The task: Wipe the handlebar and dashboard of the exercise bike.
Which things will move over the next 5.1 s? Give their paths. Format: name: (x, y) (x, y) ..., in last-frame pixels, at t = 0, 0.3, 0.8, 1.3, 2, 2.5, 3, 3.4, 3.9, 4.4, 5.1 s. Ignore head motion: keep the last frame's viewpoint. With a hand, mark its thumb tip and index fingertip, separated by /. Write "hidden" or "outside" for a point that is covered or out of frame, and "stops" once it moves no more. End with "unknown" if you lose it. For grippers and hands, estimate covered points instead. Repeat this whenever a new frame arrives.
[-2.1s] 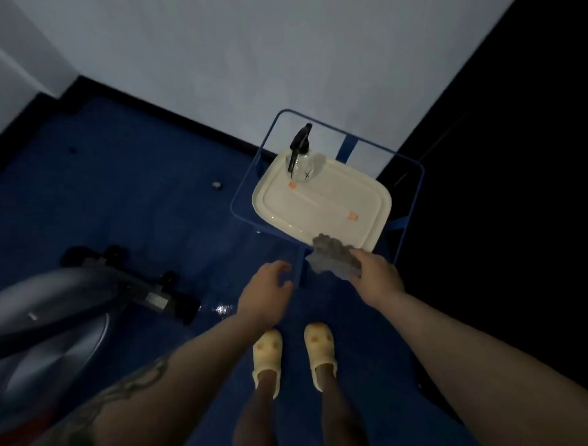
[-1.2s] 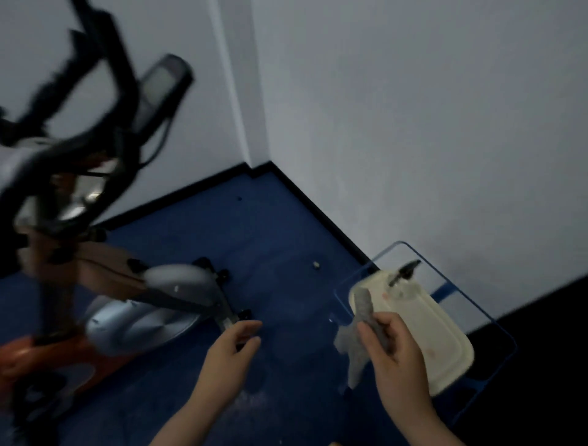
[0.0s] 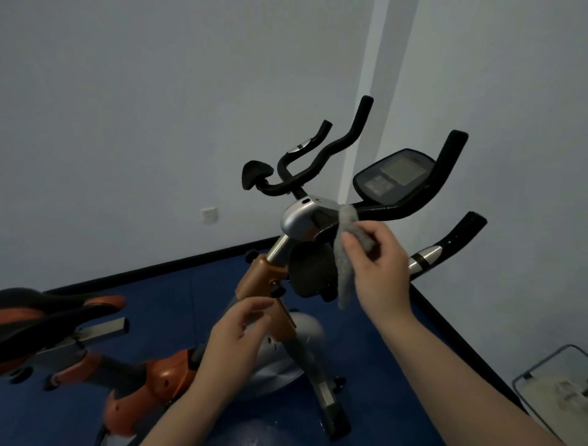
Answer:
gray cleaning rag: (347, 250) (305, 256) (301, 257) (314, 240) (319, 265) (319, 271) (319, 268) (303, 267) (297, 257) (319, 271) (341, 242)
left hand: (268, 317)/(275, 302) (270, 286)/(278, 273) (280, 254)/(292, 250) (280, 250)/(293, 253) (304, 242)/(317, 246) (304, 242)/(318, 246) (301, 246)/(307, 247) (292, 259)/(284, 255) (295, 264)/(289, 253) (309, 252)/(306, 240) (326, 237)/(331, 235)
right hand: (345, 234)/(346, 231) (303, 265)/(307, 252) (300, 272)/(297, 265) (305, 255)/(311, 249) (333, 241)/(339, 241) (319, 266)/(329, 267) (329, 241)/(332, 247) (285, 237)/(288, 242) (294, 231)/(298, 240) (332, 256)/(336, 256) (341, 241)/(342, 244)

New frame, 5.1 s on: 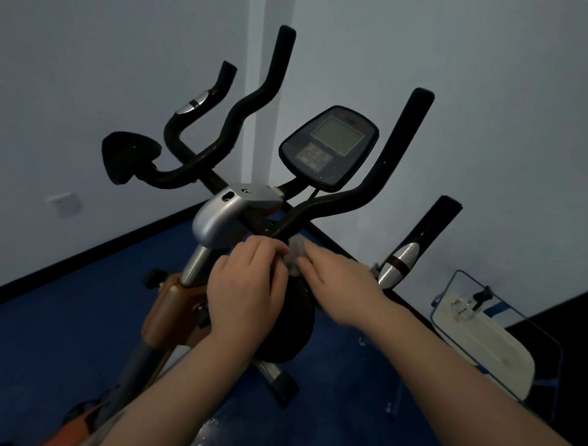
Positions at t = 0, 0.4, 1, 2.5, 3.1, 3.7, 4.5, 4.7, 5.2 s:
gray cleaning rag: (295, 255) (293, 242) (391, 247) (381, 265) (310, 281) (288, 251) (253, 245) (302, 219) (339, 196)
left hand: (279, 259)/(284, 253) (278, 261)/(283, 257) (342, 254)/(345, 245) (328, 250)/(335, 244) (253, 251)/(258, 243) (247, 250)/(258, 249) (242, 260)/(247, 256) (241, 260)/(247, 255) (298, 206)/(301, 188)
right hand: (298, 257)/(295, 254) (280, 247)/(291, 248) (364, 267)/(367, 278) (372, 277)/(357, 282) (309, 286)/(310, 252) (283, 251)/(288, 242) (259, 253)/(254, 242) (306, 208)/(300, 202) (343, 188)/(342, 187)

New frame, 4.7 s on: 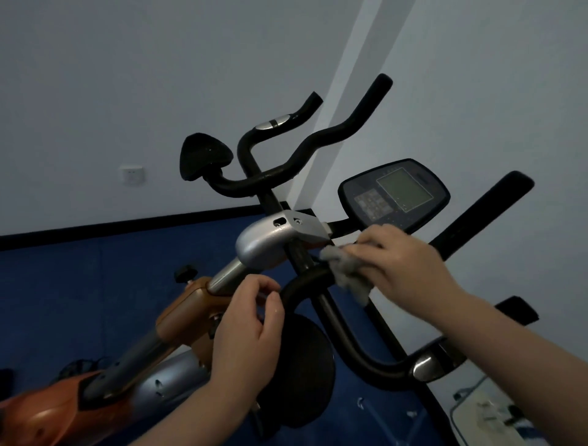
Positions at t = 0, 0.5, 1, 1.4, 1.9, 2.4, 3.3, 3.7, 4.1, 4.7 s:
gray cleaning rag: (347, 270) (393, 258) (482, 189) (427, 235) (461, 233) (530, 174) (468, 245) (440, 255) (427, 280) (308, 260)
left hand: (275, 296)/(282, 291) (350, 259)/(358, 241) (352, 273)/(363, 247) (350, 272)/(363, 251) (355, 281)/(362, 245) (360, 286)/(361, 238) (365, 288)/(362, 237) (343, 271)/(354, 248) (303, 280)/(319, 270) (283, 280)/(294, 283)
right hand: (356, 261)/(350, 252) (400, 252)/(399, 249) (493, 192)/(496, 176) (433, 233)/(429, 236) (470, 220)/(464, 215) (539, 178)/(530, 167) (495, 230)/(466, 236) (381, 249)/(382, 257) (347, 252)/(349, 247) (292, 261)/(292, 253)

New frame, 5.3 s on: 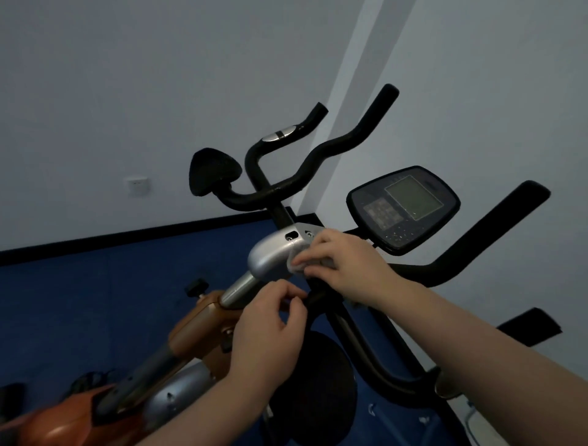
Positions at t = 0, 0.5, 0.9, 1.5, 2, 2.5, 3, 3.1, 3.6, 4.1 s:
gray cleaning rag: (303, 260) (304, 261) (314, 262) (312, 261) (356, 318) (358, 339) (395, 355) (402, 374) (507, 315) (568, 315)
left hand: (297, 297)/(308, 300) (298, 298)/(309, 300) (297, 299)/(310, 300) (297, 300)/(309, 299) (300, 302)/(311, 303) (334, 315)/(344, 311) (398, 346)/(388, 355) (402, 351)/(389, 361) (404, 355)/(378, 368) (380, 321)/(378, 326)
right hand: (299, 269)/(288, 260) (306, 270)/(297, 264) (310, 265)/(300, 261) (306, 259)/(299, 256) (371, 300)/(355, 295) (360, 324)/(363, 319) (406, 352)/(406, 359) (393, 372)/(404, 366) (504, 299)/(516, 309) outside/(573, 302)

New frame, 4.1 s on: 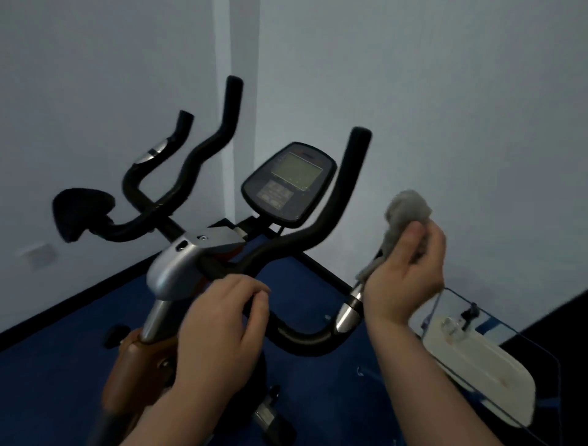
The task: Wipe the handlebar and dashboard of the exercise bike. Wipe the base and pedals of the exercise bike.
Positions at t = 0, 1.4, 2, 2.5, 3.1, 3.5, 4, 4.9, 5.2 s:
gray cleaning rag: (401, 225) (330, 173) (317, 206) (249, 250) (280, 327) outside outside hidden hidden
left hand: (262, 291)/(269, 297) (274, 256)/(279, 226) (266, 255)/(271, 228) (208, 303)/(222, 277) (189, 350)/(204, 326) outside unknown
right hand: (419, 222)/(405, 214) (326, 176)/(333, 165) (318, 204)/(317, 203) (246, 252)/(251, 242) (277, 313)/(274, 298) outside outside unknown

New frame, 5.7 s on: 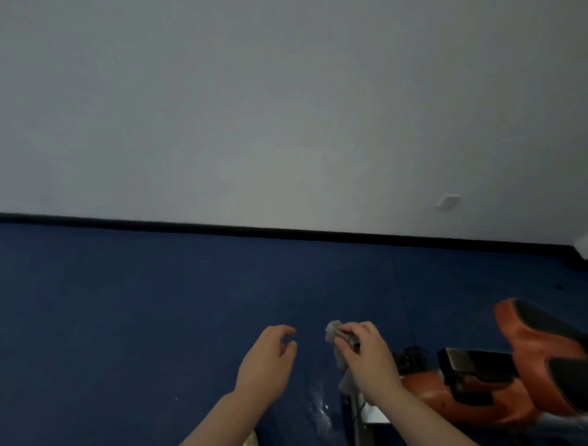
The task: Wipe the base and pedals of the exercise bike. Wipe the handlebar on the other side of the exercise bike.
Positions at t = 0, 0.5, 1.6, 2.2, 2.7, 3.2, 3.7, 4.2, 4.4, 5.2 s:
gray cleaning rag: (341, 342) (363, 283) (462, 198) (582, 224) outside outside outside outside outside outside
left hand: (293, 339)/(295, 325) (332, 273)/(338, 268) (435, 175)/(442, 177) (544, 196)/(553, 199) outside outside outside outside outside outside
right hand: (335, 338)/(335, 332) (360, 278)/(362, 276) (465, 195)/(469, 195) outside outside outside outside outside outside outside

